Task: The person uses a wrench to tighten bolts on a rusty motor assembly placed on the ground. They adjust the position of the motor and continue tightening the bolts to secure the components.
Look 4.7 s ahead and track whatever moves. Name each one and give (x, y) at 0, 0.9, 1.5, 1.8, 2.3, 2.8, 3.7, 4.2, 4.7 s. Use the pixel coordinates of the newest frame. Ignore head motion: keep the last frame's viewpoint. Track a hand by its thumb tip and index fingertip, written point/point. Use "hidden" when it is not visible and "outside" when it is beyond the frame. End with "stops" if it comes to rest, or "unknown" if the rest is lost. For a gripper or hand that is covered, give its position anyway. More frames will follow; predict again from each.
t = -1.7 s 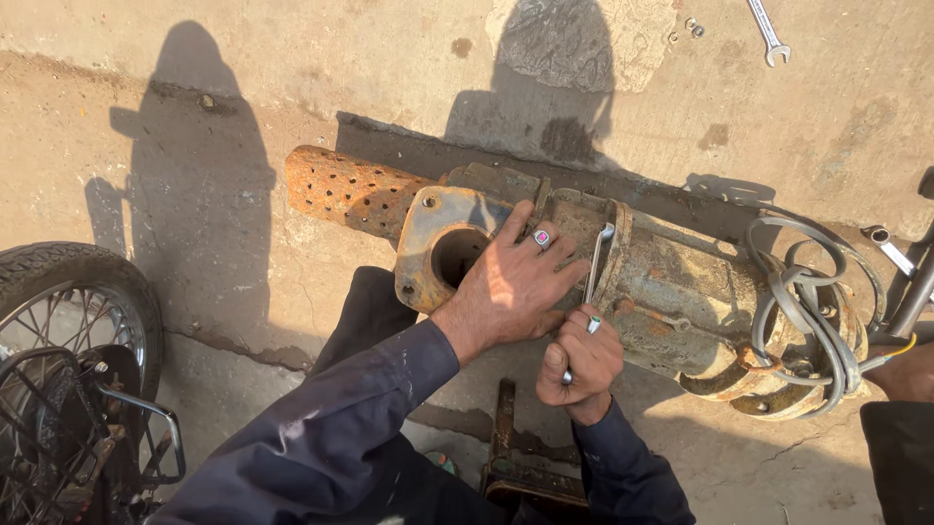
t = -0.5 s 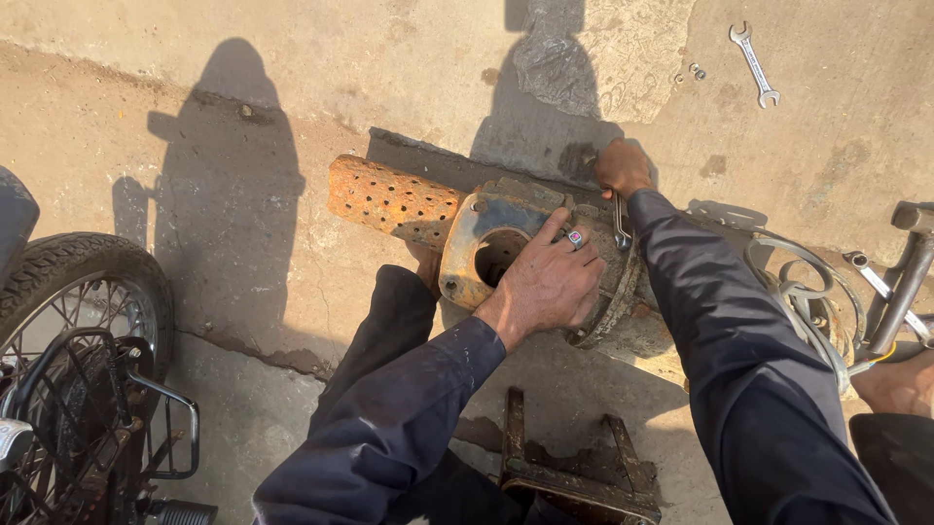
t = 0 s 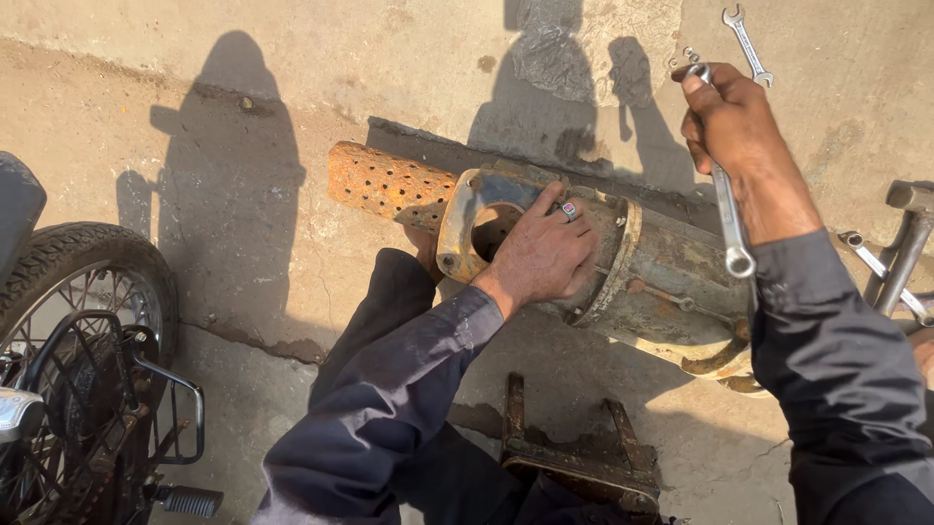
long silver ring wrench: (721, 175) (600, 295) (602, 294) (633, 242) (660, 103) (602, 284) stops
rusty motor pump assembly: (601, 260) (580, 251) stops
left hand: (586, 259)/(581, 244) (600, 205)/(607, 173) (573, 185)/(577, 162) (560, 169)/(569, 147) (579, 161)/(584, 152) (540, 155)/(555, 125) (560, 156)/(573, 130) (545, 156)/(561, 130) (551, 159)/(567, 133)
right hand: (694, 82)/(677, 91) (582, 382)/(586, 353) (569, 337)/(583, 312) (640, 244)/(634, 230) (704, 9)/(682, 41) (579, 367)/(581, 343) (578, 359)/(584, 336) (576, 354)/(586, 334) (569, 355)/(579, 338)

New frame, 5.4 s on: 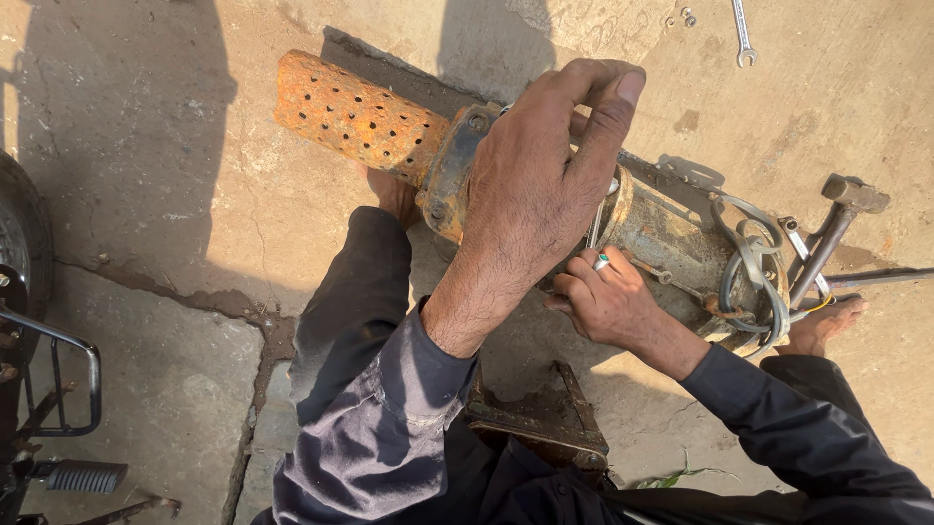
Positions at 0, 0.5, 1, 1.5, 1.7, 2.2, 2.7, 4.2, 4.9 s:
long silver ring wrench: (593, 242) (644, 197) (654, 91) (594, 121) (586, 109) (603, 91) (650, 269) (623, 97) (786, 422)
left hand: (628, 103)/(625, 78) (641, 107)/(636, 81) (653, 115)/(643, 112) (664, 122)/(650, 118) (664, 132)/(652, 123) (653, 126)/(648, 115) (643, 124)/(638, 107) (656, 129)/(644, 120) (574, 163)/(576, 163)
right hand: (548, 300)/(565, 283) (657, 213)/(656, 203) (681, 10)/(656, 32) (583, 113)/(580, 130) (580, 115)/(580, 128) (578, 111)/(587, 115) (626, 256)/(621, 253) (625, 86)/(613, 93) (856, 371)/(823, 357)

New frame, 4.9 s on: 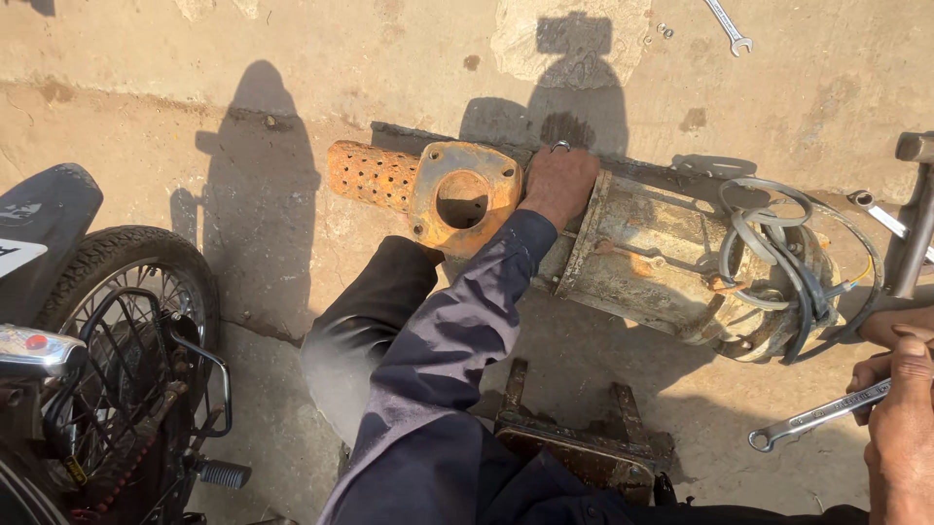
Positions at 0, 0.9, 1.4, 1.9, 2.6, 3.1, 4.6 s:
long silver ring wrench: (843, 407) (829, 373) (829, 373) (828, 354) (555, 233) (558, 233) (556, 94)
left hand: (578, 175)/(581, 175) (587, 189)/(584, 183) (586, 184)/(578, 175) (587, 181)/(578, 176) (590, 169)/(578, 172) (612, 164)/(589, 176) (547, 33)/(557, 43)
right hand: (912, 332)/(882, 325) (877, 322)/(865, 317) (870, 324)/(858, 320) (860, 308)/(847, 306) (545, 272)/(542, 254) (547, 272)/(541, 256) (569, 45)/(577, 46)

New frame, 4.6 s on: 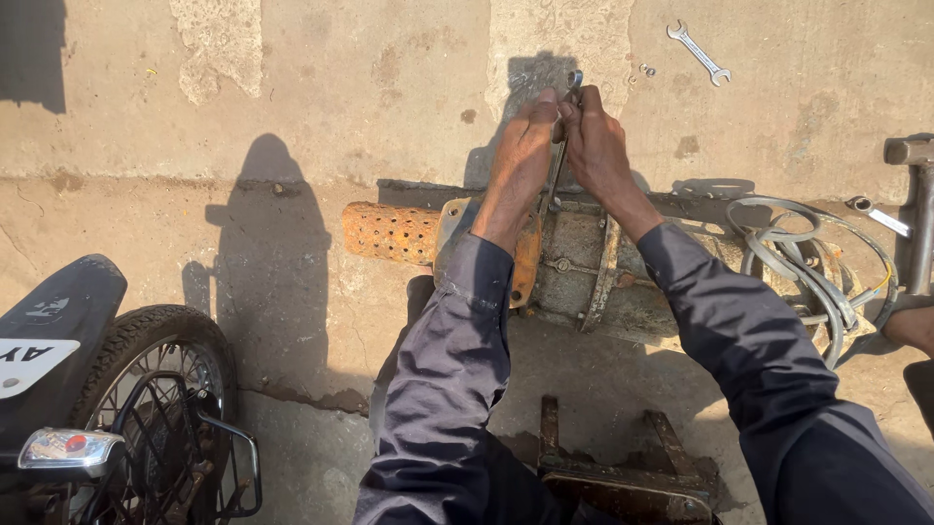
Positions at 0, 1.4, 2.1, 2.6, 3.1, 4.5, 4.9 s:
long silver ring wrench: (560, 146) (577, 268) (588, 258) (591, 260) (601, 238) (589, 197) (588, 186)
left hand: (550, 95)/(556, 100) (613, 199)/(600, 189) (630, 192)/(611, 167) (629, 193)/(604, 163) (623, 185)/(608, 167) (508, 180)/(530, 151) (542, 183)/(558, 151)
right hand: (568, 102)/(574, 100) (560, 308)/(559, 289) (572, 305)/(579, 292) (583, 302)/(582, 290) (588, 261)/(595, 245) (565, 150)/(579, 152) (572, 144)/(580, 146)

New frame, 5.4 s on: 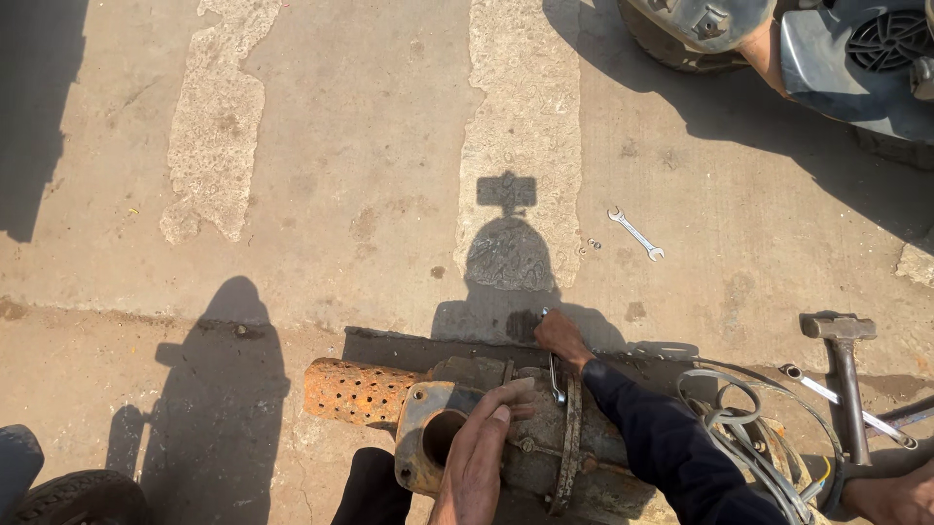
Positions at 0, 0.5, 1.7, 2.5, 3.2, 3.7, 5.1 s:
long silver ring wrench: (553, 359) (753, 348) (566, 503) (540, 462) (575, 336) (568, 360) (567, 390)
left hand: (498, 405)/(529, 387) (386, 371)/(410, 338) (535, 455)/(540, 425) (558, 360)/(555, 352) (513, 367)/(526, 337) (491, 449)/(526, 420) (503, 481)/(531, 447)
right hand: (529, 313)/(537, 313) (823, 340)/(792, 337) (574, 524)/(574, 502) (535, 496)/(535, 468) (571, 287)/(570, 280) (541, 323)/(561, 336) (577, 401)/(575, 393)

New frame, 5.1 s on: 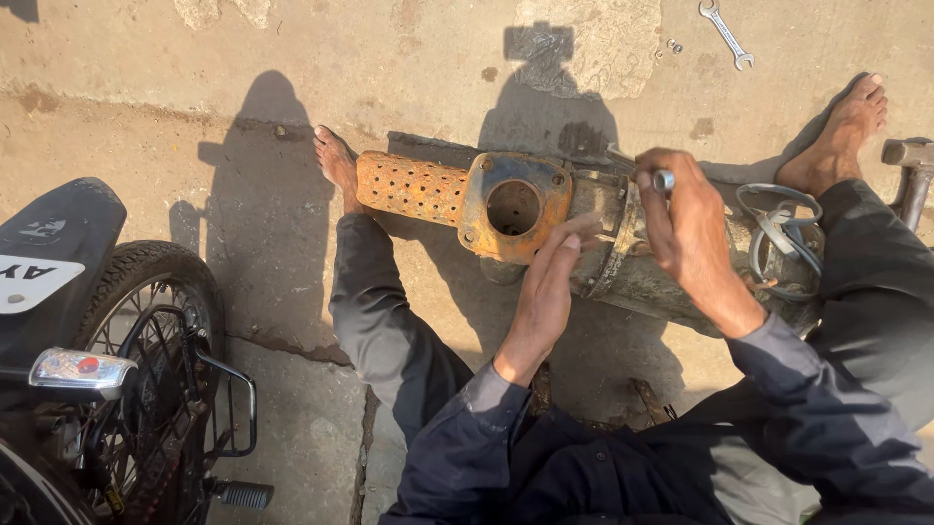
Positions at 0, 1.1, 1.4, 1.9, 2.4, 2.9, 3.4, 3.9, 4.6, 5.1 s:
long silver ring wrench: (639, 168) (588, 247) (593, 241) (612, 227) (618, 162) (614, 167) (636, 117) (644, 261) (584, 255) (625, 182)
left hand: (567, 241)/(594, 219) (626, 175)/(622, 167) (627, 180)/(626, 166) (632, 162)/(624, 159) (510, 193)/(529, 119) (512, 286)/(542, 224) (523, 304)/(556, 254) (624, 175)/(617, 188) (616, 164)/(604, 165) (601, 139)/(606, 148)
right hand: (649, 177)/(646, 172) (582, 281)/(582, 254) (588, 277)/(586, 258) (603, 253)/(600, 236) (613, 112)/(612, 111) (600, 105)/(617, 111) (653, 66)/(639, 85) (635, 282)/(630, 280) (574, 289)/(577, 270) (616, 180)/(629, 157)

